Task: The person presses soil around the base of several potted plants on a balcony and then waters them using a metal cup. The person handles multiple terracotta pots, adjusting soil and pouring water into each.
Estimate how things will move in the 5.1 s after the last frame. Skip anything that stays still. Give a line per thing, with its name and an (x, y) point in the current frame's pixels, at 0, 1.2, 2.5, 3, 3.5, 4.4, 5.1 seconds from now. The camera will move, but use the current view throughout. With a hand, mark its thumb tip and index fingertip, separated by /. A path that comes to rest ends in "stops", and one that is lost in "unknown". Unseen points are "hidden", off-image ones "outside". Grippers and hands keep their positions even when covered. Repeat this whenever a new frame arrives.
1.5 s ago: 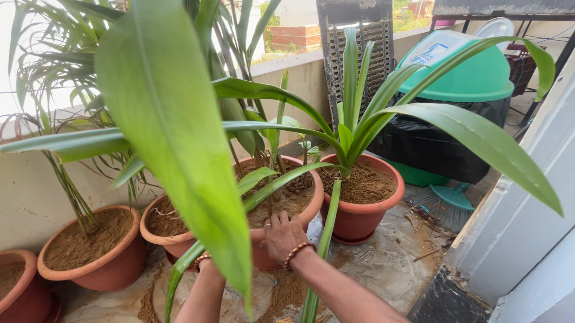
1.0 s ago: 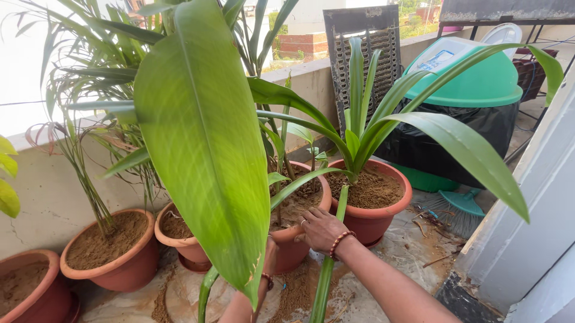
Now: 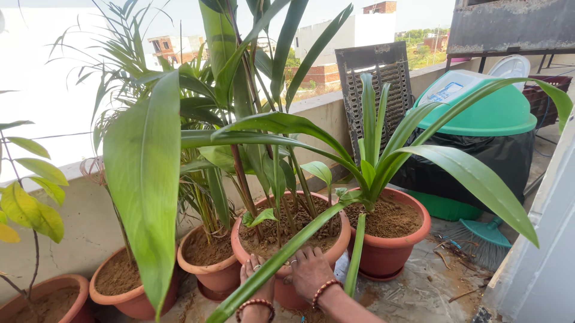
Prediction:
left hand: (275, 275)/(272, 263) (294, 272)/(282, 268) (279, 272)/(269, 271) (299, 263)/(276, 243) (302, 267)/(283, 248) (298, 265)/(285, 242) (289, 262)/(280, 241)
right hand: (288, 281)/(298, 265) (318, 270)/(321, 262) (311, 280)/(314, 254) (313, 262)/(320, 241) (313, 253)/(307, 251) (311, 258)/(313, 234) (312, 228)/(303, 212)

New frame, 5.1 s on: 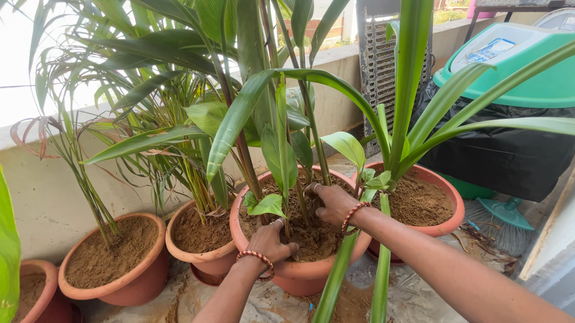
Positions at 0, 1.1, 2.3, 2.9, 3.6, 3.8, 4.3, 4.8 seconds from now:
left hand: (295, 248)/(282, 223) (306, 255)/(286, 225) (301, 251)/(284, 222) (304, 250)/(288, 224) (300, 249)/(283, 224) (297, 249)/(282, 231) (296, 252)/(281, 224) (293, 235)/(279, 224)
right hand: (321, 209)/(309, 190) (370, 241)/(357, 224) (331, 222)/(338, 210) (334, 245)/(344, 225) (320, 240)/(337, 228) (313, 225)/(323, 214) (323, 238)/(317, 224) (298, 243)/(289, 226)

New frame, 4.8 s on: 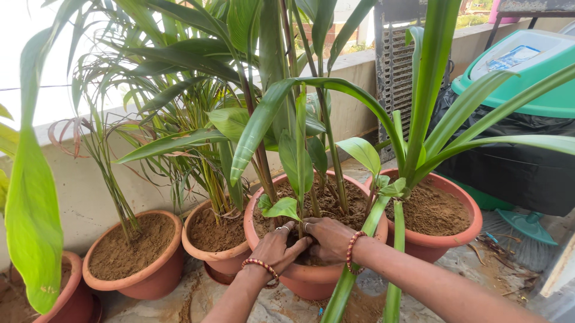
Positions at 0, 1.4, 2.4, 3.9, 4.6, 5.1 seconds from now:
left hand: (305, 242)/(291, 230) (286, 250)/(280, 241) (291, 251)/(278, 259) (287, 242)/(277, 247) (284, 233)/(273, 243) (271, 236)/(262, 241)
right hand: (310, 250)/(301, 233) (330, 236)/(320, 226) (337, 261)/(329, 259) (341, 238)/(330, 230) (324, 252)/(307, 247) (306, 266)/(289, 254)

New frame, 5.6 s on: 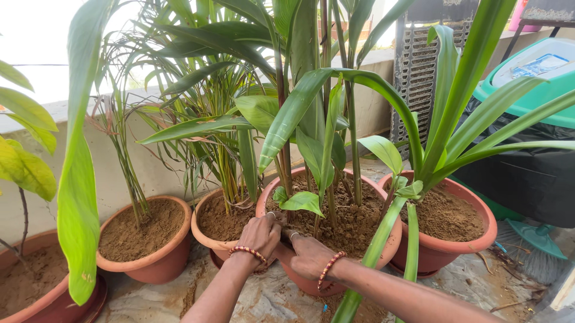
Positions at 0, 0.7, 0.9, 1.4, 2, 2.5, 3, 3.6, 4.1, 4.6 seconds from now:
left hand: (275, 223)/(272, 227) (286, 247)/(285, 229) (300, 253)/(301, 231) (302, 253)/(291, 215) (281, 233)/(272, 214) (293, 242)/(282, 207) (295, 241)/(281, 232) (312, 260)/(291, 227) (317, 257)/(303, 234) (301, 241)/(300, 222)
right hand: (273, 247)/(283, 245) (312, 267)/(298, 255) (343, 246)/(325, 241) (323, 249)/(310, 231) (338, 245)/(326, 235) (316, 244)/(298, 221) (329, 253)/(326, 241) (349, 263)/(333, 266) (377, 259)/(367, 257) (360, 232)/(355, 220)

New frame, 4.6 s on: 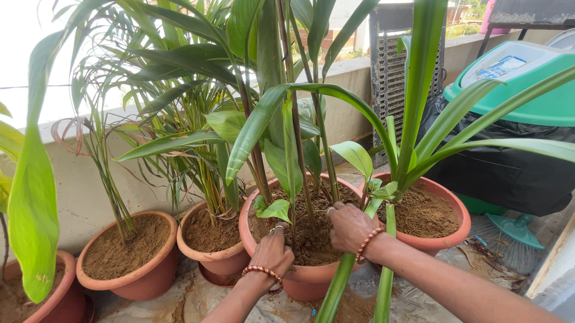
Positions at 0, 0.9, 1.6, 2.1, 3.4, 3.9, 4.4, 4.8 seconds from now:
left hand: (282, 246)/(281, 228) (288, 229)/(284, 229) (282, 217)/(279, 218) (290, 231)/(289, 230) (298, 255)/(286, 237) (283, 243)/(283, 238) (286, 251)/(273, 230) (304, 261)/(276, 233)
right hand: (338, 233)/(334, 221) (330, 229)/(328, 211) (319, 227)/(300, 207) (331, 232)/(317, 215) (344, 246)/(329, 245) (339, 255)/(329, 258) (350, 255)/(343, 254) (333, 248)/(340, 222)

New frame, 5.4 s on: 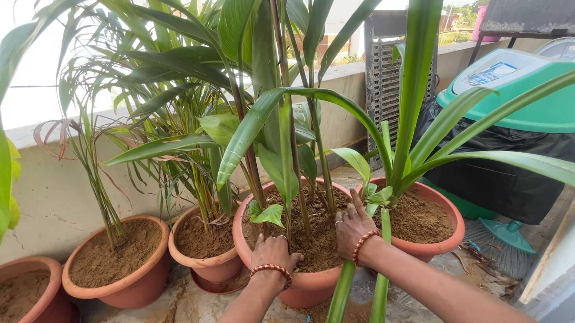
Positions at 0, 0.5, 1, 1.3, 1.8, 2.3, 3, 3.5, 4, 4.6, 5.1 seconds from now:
left hand: (303, 256)/(282, 250) (293, 260)/(278, 242) (278, 252)/(264, 250) (265, 248)/(262, 239) (255, 241)/(247, 226) (260, 245)/(259, 226) (279, 255)/(269, 258) (273, 248)/(262, 234) (281, 247)/(282, 228) (291, 228)/(283, 211) (279, 232)/(280, 216)
right hand: (342, 239)/(344, 210) (337, 250)/(327, 229) (327, 261)/(317, 264) (315, 250)/(293, 237) (275, 271)/(270, 260) (274, 268)/(261, 252) (309, 251)/(277, 236) (307, 248)/(284, 223) (333, 239)/(319, 231) (323, 228)/(302, 203) (329, 242)/(308, 224)

